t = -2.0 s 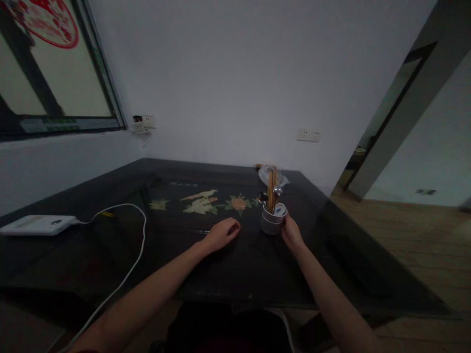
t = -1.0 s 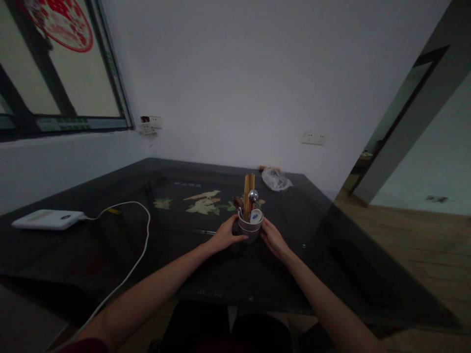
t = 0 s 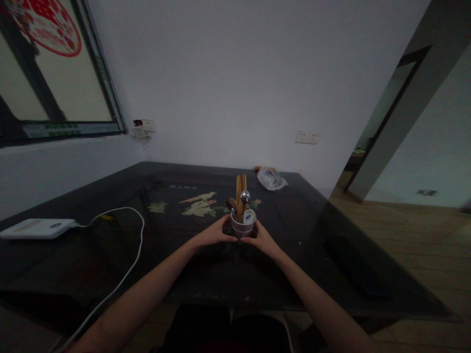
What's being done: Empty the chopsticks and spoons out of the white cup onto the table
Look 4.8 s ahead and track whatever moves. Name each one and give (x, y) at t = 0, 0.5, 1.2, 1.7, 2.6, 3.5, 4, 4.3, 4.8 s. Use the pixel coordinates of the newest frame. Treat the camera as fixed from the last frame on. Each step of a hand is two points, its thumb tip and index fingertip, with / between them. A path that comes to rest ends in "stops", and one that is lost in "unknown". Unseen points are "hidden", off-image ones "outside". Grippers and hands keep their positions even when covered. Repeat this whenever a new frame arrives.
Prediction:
bunch of wooden chopsticks and metal spoons: (241, 199) (242, 197) (241, 196) (241, 193) (221, 162) (181, 210) stops
left hand: (236, 241)/(240, 217) (241, 214)/(243, 211) (250, 208)/(251, 207) (248, 201)/(251, 204) (230, 157)/(230, 164) (185, 212)/(185, 211) (186, 211)/(186, 209) (188, 212)/(185, 208) (196, 216)/(186, 208)

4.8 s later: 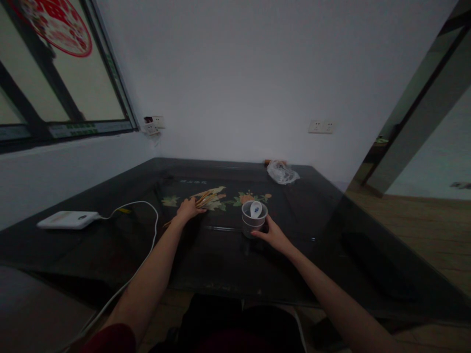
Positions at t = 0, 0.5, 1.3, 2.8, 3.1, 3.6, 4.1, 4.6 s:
left hand: (206, 210)/(197, 202) (205, 210)/(201, 203) (205, 210)/(199, 209) (214, 212)/(211, 210) (212, 215)/(215, 212) (213, 216)/(212, 210) (210, 213)/(206, 208) (214, 207)/(209, 206)

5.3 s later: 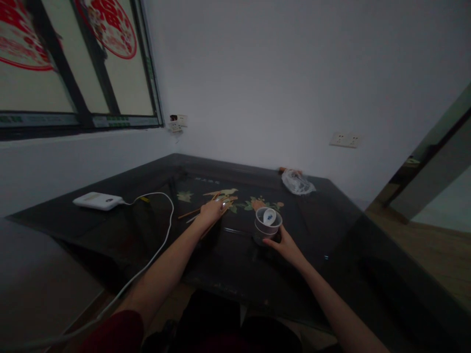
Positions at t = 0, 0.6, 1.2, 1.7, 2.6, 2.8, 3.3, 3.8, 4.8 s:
left hand: (225, 210)/(223, 209) (219, 204)/(217, 205) (219, 205)/(216, 204) (208, 209)/(207, 207) (232, 219)/(228, 218) (228, 216)/(226, 217) (241, 209)/(243, 208) (270, 210)/(273, 209) (269, 217)/(265, 216)

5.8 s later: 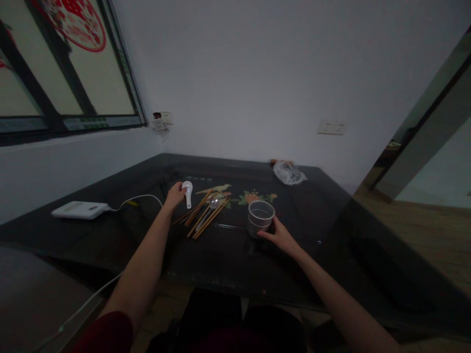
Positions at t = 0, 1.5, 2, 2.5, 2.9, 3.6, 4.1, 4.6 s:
white cup: (261, 220) (260, 220) (260, 220) (260, 220) (260, 218) (251, 211) (177, 184) (181, 190)
white ceramic spoon: (188, 192) (197, 207) stops
left hand: (186, 189)/(186, 188) (198, 206)/(198, 202) (198, 206)/(197, 202) (199, 190)/(199, 187) (256, 234)/(258, 210) (254, 226)/(250, 202) (188, 190)/(174, 181) (190, 194)/(175, 188)
right hand: (258, 233)/(262, 212) (258, 233)/(262, 212) (258, 233)/(262, 211) (258, 233)/(262, 212) (258, 237)/(262, 212) (257, 237)/(261, 210) (260, 232)/(259, 222) (263, 231)/(260, 226)

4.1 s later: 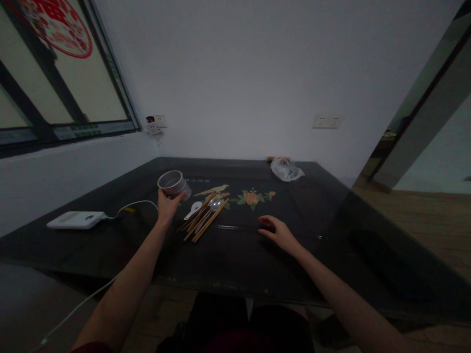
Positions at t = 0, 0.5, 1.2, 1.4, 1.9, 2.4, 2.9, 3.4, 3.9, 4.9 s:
white cup: (174, 187) (179, 193) stops
left hand: (186, 192)/(171, 184) (188, 197)/(173, 191) (187, 201)/(175, 193) (188, 201)/(172, 190) (214, 196)/(216, 191) (254, 232)/(251, 235) stops

